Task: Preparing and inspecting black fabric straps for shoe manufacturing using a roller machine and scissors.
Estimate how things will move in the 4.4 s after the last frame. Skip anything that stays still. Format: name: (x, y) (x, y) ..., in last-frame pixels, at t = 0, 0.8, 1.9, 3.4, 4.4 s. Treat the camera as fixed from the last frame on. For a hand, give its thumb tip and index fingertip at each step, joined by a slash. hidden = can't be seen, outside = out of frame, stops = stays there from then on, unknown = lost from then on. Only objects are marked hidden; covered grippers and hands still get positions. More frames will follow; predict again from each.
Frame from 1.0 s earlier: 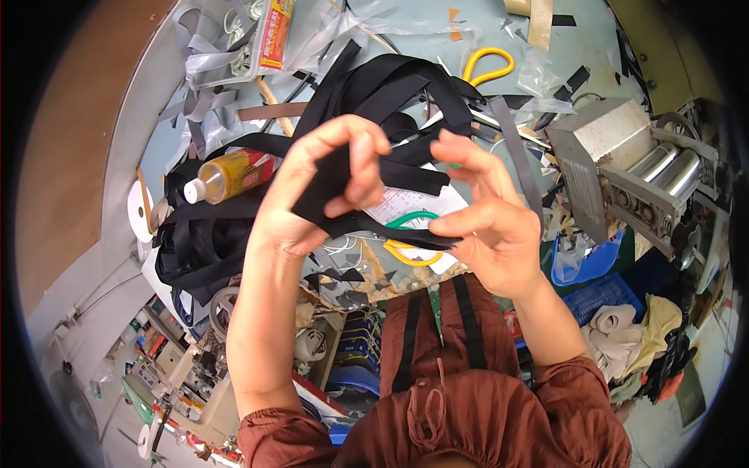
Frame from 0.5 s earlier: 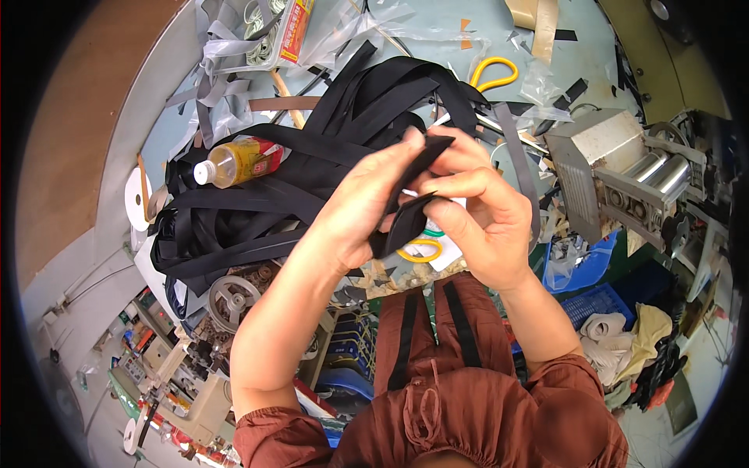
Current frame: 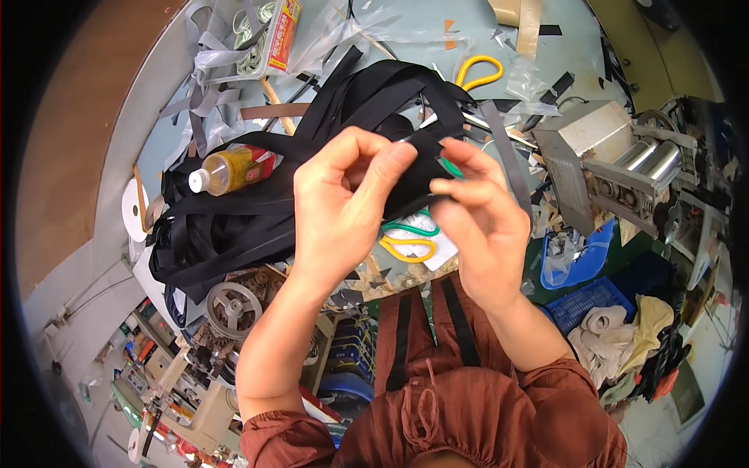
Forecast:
bunch of black fabric straps: (412, 178) (255, 334) hidden (300, 456) (376, 380)
left hand: (407, 151)/(397, 166) (243, 345)/(251, 330) unknown
right hand: (432, 219)/(436, 194) (429, 173)/(433, 162) unknown

